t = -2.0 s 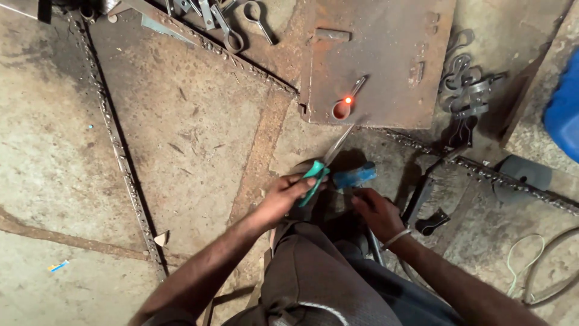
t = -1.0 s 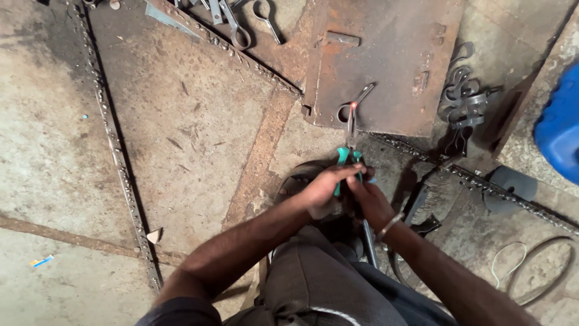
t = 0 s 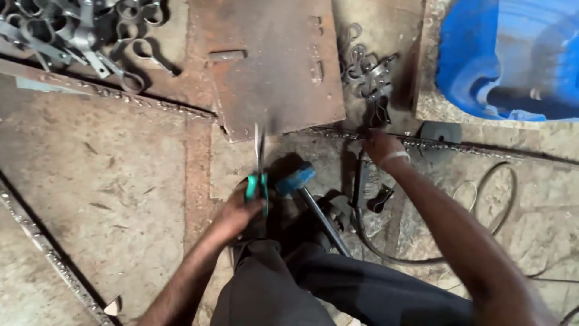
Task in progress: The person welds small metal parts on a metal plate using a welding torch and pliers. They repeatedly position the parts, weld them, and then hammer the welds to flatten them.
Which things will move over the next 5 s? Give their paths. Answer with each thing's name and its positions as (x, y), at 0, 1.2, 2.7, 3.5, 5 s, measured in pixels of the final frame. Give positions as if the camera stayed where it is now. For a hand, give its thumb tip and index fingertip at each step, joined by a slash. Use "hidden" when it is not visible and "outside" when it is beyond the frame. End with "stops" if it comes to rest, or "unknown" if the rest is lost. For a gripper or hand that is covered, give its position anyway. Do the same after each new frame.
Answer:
green-handled pliers: (258, 174) (270, 178) (272, 173) (266, 175) (266, 176)
blue-headed hammer: (306, 195) (306, 195) (306, 195) (327, 178) (315, 190)
left hand: (262, 201)/(264, 192) (271, 206)/(276, 192) (277, 184)/(285, 188) (273, 185)/(275, 191) (273, 183)/(278, 193)
right hand: (362, 144)/(369, 141) (265, 123)/(276, 124) (270, 123)/(280, 119) (350, 199)/(357, 196) (326, 213)/(337, 203)

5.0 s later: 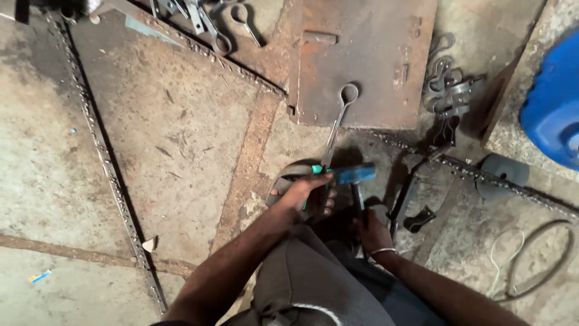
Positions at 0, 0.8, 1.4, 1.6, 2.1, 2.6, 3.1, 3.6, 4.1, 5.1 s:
green-handled pliers: (324, 164) (314, 169) (296, 174) (298, 175) (298, 174) (301, 174) (296, 176) (293, 176) (295, 175) (306, 173)
welding torch: (407, 183) (427, 182) (393, 172) (391, 173) (390, 171) (403, 168) (392, 170) (392, 172) (394, 169) (420, 166)
metal loop clamp: (347, 100) (346, 107) (345, 113) stops
left hand: (330, 173)/(331, 183) (328, 181)/(329, 190) (328, 186)/(328, 193) (328, 187)/(329, 193) (329, 189)/(329, 198) (329, 187)/(331, 195) (327, 188)/(329, 194) (327, 188)/(329, 195) (328, 188)/(328, 196) (329, 187)/(330, 192)
right hand: (361, 216)/(373, 210) (421, 208)/(433, 195) (400, 189)/(406, 202) (396, 189)/(405, 203) (395, 189)/(404, 204) (419, 180)/(404, 190) (401, 183)/(399, 194) (401, 184)/(402, 201) (402, 185)/(404, 202) (421, 180)/(414, 187)

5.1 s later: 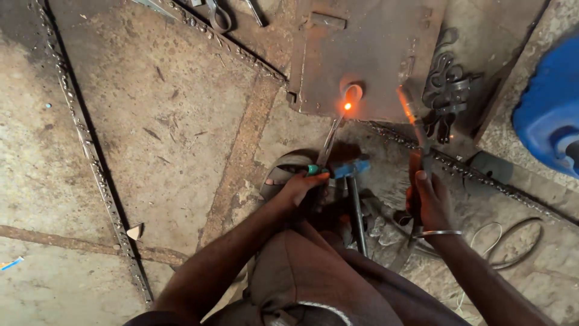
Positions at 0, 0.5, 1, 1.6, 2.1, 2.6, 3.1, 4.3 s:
green-handled pliers: (319, 164) (330, 162) (333, 162) (306, 146) (248, 154) (248, 154) (248, 154) (327, 155)
welding torch: (422, 158) (420, 164) (415, 161) (415, 166) (395, 169) (390, 171) (399, 166) (397, 173)
metal loop clamp: hidden hidden hidden (256, 36) (256, 36) (260, 34) (341, 77) (340, 83)
left hand: (326, 175)/(327, 180) (328, 175)/(327, 184) (327, 174)/(323, 175) (307, 154)/(299, 151) (258, 118)/(248, 87) (237, 26)/(241, 17) (332, 85)/(324, 76) (291, 167)/(297, 173)
right hand: (421, 173)/(412, 179) (417, 179)/(410, 182) (413, 178)/(407, 181) (403, 184)/(410, 186) (387, 186)/(404, 167) (383, 190)/(396, 171) (375, 191)/(387, 171) (306, 172)/(304, 172)

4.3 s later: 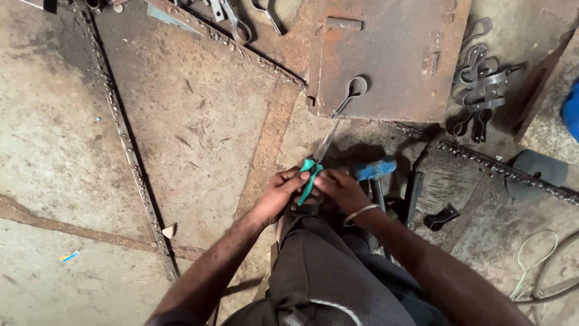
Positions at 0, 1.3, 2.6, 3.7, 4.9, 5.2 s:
green-handled pliers: (314, 166) (319, 162) (325, 164) (328, 163) (288, 84) (289, 84)
blue-headed hammer: (377, 187) (377, 187) (377, 189) (375, 187) (398, 174) (454, 61)
metal loop clamp: (352, 93) (359, 95) (357, 96) (362, 92) (340, 16) (341, 16)
left hand: (304, 177)/(310, 182) (322, 175)/(329, 172) (328, 178)/(329, 175) (339, 179)/(344, 175) (302, 99)/(298, 90) (300, 98)/(294, 93)
right hand: (320, 181)/(319, 182) (339, 188)/(343, 183) (370, 199)/(386, 192) (366, 196)/(372, 189) (406, 209)/(410, 213) (401, 117)/(401, 119)

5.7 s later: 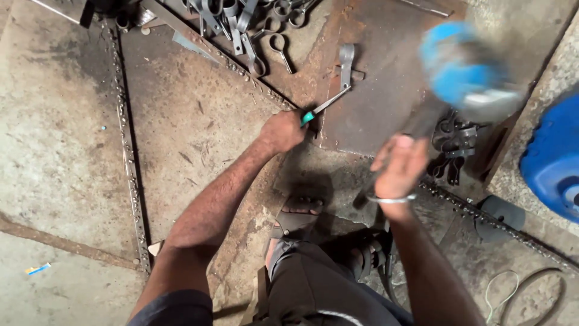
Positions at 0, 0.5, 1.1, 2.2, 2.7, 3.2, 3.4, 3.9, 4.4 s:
green-handled pliers: (313, 113) (314, 116) (343, 167) (329, 192) (328, 197) stops
blue-headed hammer: (445, 95) (396, 95) (385, 218) (366, 231) stops
welding torch: (385, 226) (385, 226) (385, 226) (450, 218) (412, 198) (403, 196) (400, 194) stops
metal loop clamp: (346, 63) (348, 68) (369, 110) (360, 134) (359, 140) stops
left hand: (307, 125)/(300, 122) (307, 127)/(299, 121) (346, 183)/(344, 183) (331, 203)/(334, 209) (331, 209)/(333, 214) stops
right hand: (401, 136)/(393, 140) (389, 127)/(383, 141) (375, 244)/(390, 246) (421, 241)/(431, 228) (403, 217)/(410, 232) (396, 216)/(402, 229) (395, 216)/(399, 228) (396, 218)/(400, 228) (396, 216)/(398, 222)

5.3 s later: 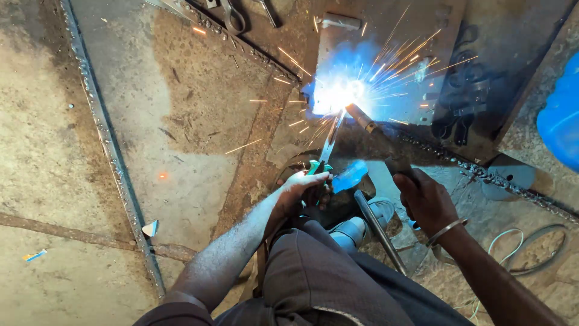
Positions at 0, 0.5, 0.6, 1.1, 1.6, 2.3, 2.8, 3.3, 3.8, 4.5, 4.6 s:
green-handled pliers: (321, 162) (322, 159) (322, 159) (250, 28) (349, 156) (344, 168) (554, 178) (490, 181) (479, 168) (439, 143) (431, 137)
welding torch: (397, 160) (447, 177) (447, 186) (429, 179) (363, 149) (359, 154) (362, 169) (352, 164) (353, 164) (335, 164) (332, 160)
metal loop clamp: (352, 96) (352, 93) (354, 92) outside outside hidden hidden hidden hidden hidden hidden
left hand: (324, 174)/(330, 179) (327, 172)/(330, 177) (326, 171)/(328, 174) (269, 45)/(270, 49) (353, 171)/(363, 168) (338, 172)/(359, 178) (355, 159)/(365, 154) (340, 143)/(359, 155) (344, 144)/(361, 158) (328, 148)/(338, 163) (325, 146)/(337, 159)
right hand: (396, 177)/(399, 186) (439, 194)/(434, 198) (439, 201)/(433, 207) (431, 199)/(424, 199) (363, 173)/(377, 153) (346, 207)/(340, 205) (503, 194)/(496, 192) (518, 203)/(522, 184) (525, 184)/(546, 179) (466, 154)/(466, 159) (457, 148)/(461, 149)

